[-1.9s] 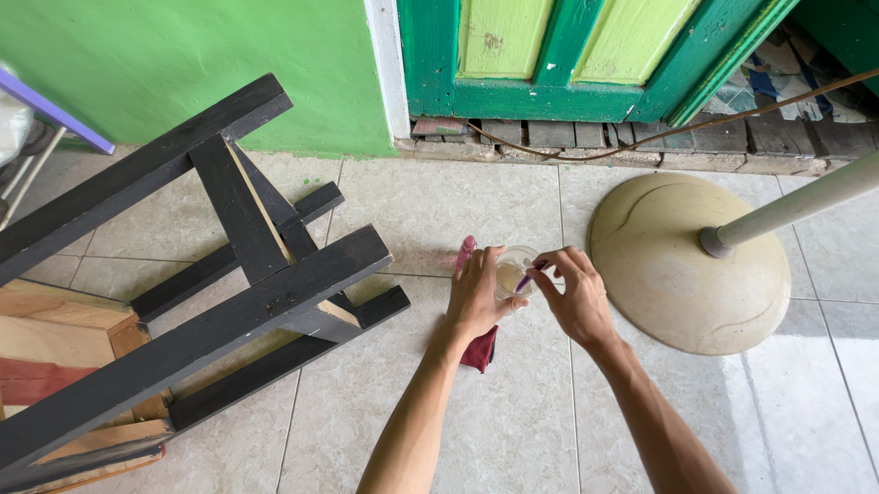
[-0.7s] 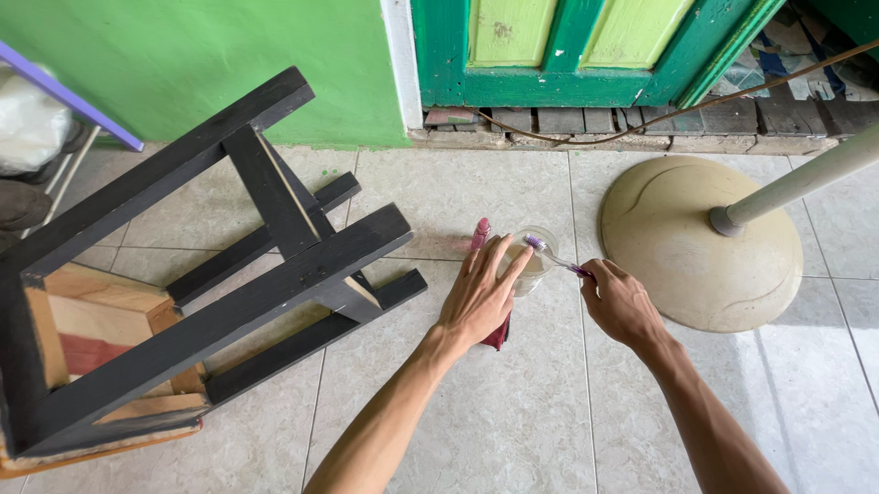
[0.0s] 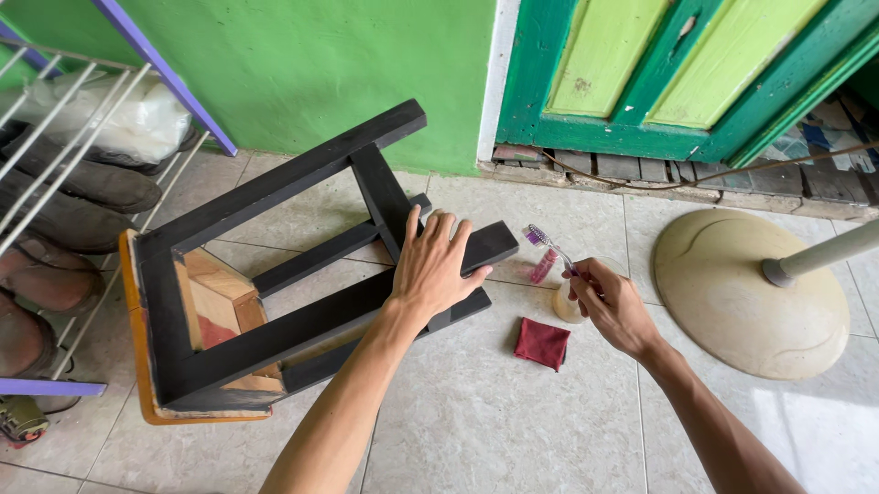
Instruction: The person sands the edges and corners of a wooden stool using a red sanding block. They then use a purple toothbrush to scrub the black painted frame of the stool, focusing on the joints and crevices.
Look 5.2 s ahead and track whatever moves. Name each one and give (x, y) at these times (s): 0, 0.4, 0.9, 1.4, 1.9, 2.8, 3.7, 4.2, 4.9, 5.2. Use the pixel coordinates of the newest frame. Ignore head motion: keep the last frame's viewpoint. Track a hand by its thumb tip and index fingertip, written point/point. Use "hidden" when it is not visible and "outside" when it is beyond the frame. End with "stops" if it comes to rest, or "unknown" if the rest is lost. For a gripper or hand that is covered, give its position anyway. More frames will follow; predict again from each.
black wooden stool: (305, 279) (308, 275) (318, 277) (322, 283) (321, 279) (340, 269) (324, 278) (304, 277) stops
purple toothbrush: (560, 257) (537, 238) (541, 239) (538, 247) (535, 245) (495, 240) (545, 252) (625, 290) (608, 286) (602, 298)
left hand: (485, 270)/(462, 223) (489, 266)/(460, 229) (501, 242)/(468, 209) (501, 253)/(471, 216) (494, 280)/(467, 202) (428, 256)/(403, 253) (491, 228)/(477, 215) (576, 289)/(580, 259) (592, 312)/(596, 253) (577, 300)/(589, 256)
right hand: (575, 279)/(570, 280) (556, 258)/(548, 260) (562, 261)/(553, 262) (555, 272)/(547, 271) (548, 267)/(537, 272) (509, 260)/(496, 268) (561, 272)/(547, 277) (642, 304)/(642, 296) (610, 286)/(612, 277) (603, 273)/(610, 261)

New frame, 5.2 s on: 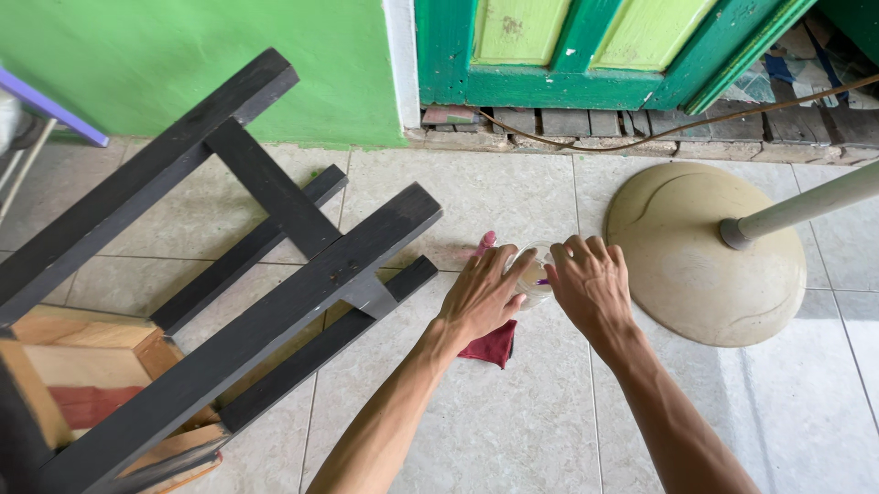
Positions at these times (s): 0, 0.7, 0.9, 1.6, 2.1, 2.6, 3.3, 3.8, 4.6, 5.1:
black wooden stool: (199, 302) (241, 288) (264, 276) (210, 296) (199, 321) (209, 362) (204, 316) (202, 273) (210, 275) (211, 264)
left hand: (521, 295)/(531, 247) (390, 314)/(401, 294) (386, 320)/(395, 286) (290, 282)/(308, 254) (263, 263)/(212, 224) (250, 224)/(201, 193) (210, 201)/(149, 139) (209, 169)/(158, 111) (219, 168)/(180, 112) (229, 190)/(189, 127)
right hand: (545, 267)/(553, 252) (399, 303)/(402, 264) (400, 296)/(407, 282) (309, 305)/(346, 285) (283, 295)/(307, 288) (277, 267)/(309, 256) (236, 208)/(286, 181) (240, 170)/(291, 155) (237, 162)/(289, 148) (243, 154)/(297, 140)

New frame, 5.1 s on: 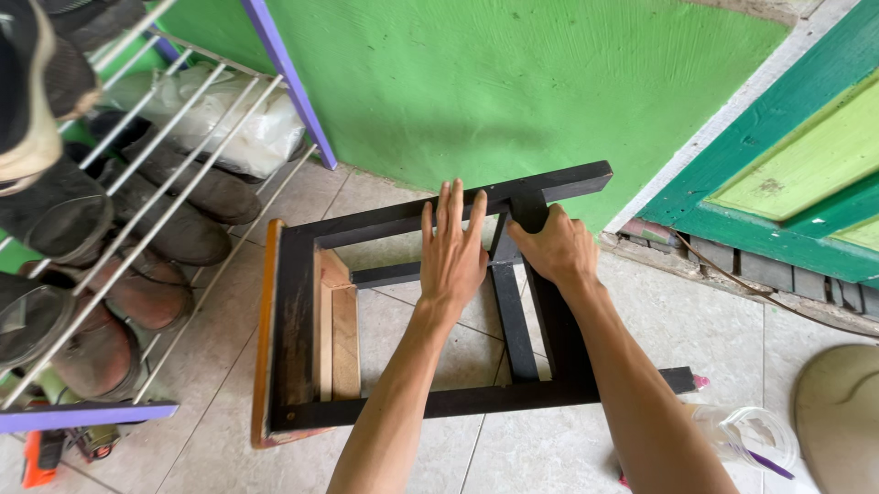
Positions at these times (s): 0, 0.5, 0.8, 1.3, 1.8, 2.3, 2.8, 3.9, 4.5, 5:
black wooden stool: (439, 309) (443, 309) (443, 309) (458, 303) (475, 304) (474, 308) (449, 321) stops
purple toothbrush: (758, 458) (758, 458) (758, 458) (758, 458) (758, 458) (758, 458) hidden (776, 448) (778, 452) (817, 470)
left hand: (478, 250)/(479, 193) (471, 290)/(474, 255) (447, 323)/(450, 286) (431, 330)/(424, 319) (464, 336)/(454, 321) (553, 376)/(556, 351) (653, 423)/(657, 414) (762, 471)/(750, 395) (776, 476)/(754, 398) (775, 476)/(745, 398)
right hand: (512, 226)/(551, 222) (499, 263)/(532, 225) (454, 344)/(462, 323) (475, 349)/(491, 349) (506, 346)/(521, 348) (592, 409)/(590, 387) (700, 457)/(704, 440) (772, 454)/(772, 438) (793, 452)/(793, 441) (865, 486)/(855, 480)

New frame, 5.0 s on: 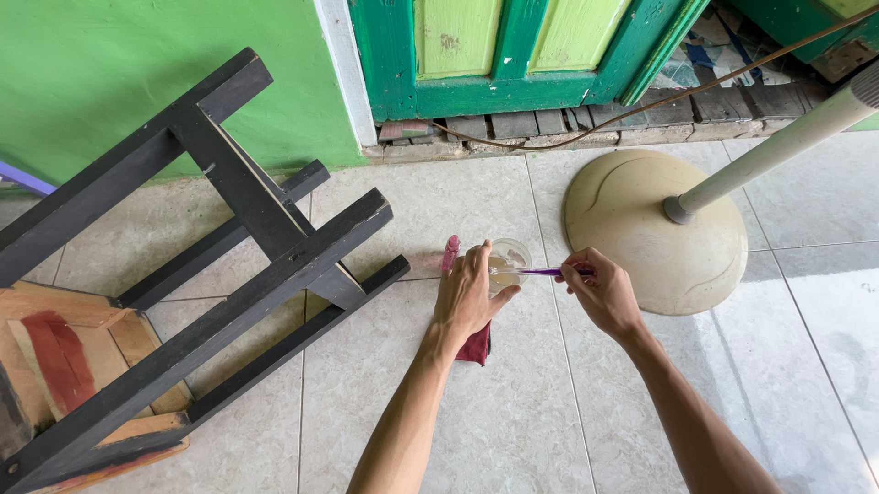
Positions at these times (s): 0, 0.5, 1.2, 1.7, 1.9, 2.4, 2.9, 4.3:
black wooden stool: (172, 295) (172, 295) (172, 295) (178, 283) (173, 284) (180, 284) (186, 283) (191, 293)
purple toothbrush: (541, 272) (539, 284) (541, 277) (469, 236) (443, 233) (444, 232) (452, 229) (420, 217)
left hand: (520, 291)/(485, 241) (517, 291)/(484, 243) (487, 286)/(477, 237) (390, 226)/(347, 178) (393, 232)/(347, 187) (391, 233)/(352, 199) (395, 242)/(344, 182) (368, 264)/(332, 220)
right hand: (566, 267)/(567, 266) (568, 293)/(566, 290) (563, 295)/(561, 296) (476, 260)/(476, 250) (451, 251)/(451, 239) (456, 247)/(456, 237) (454, 252)/(455, 239) (429, 244)/(436, 242)

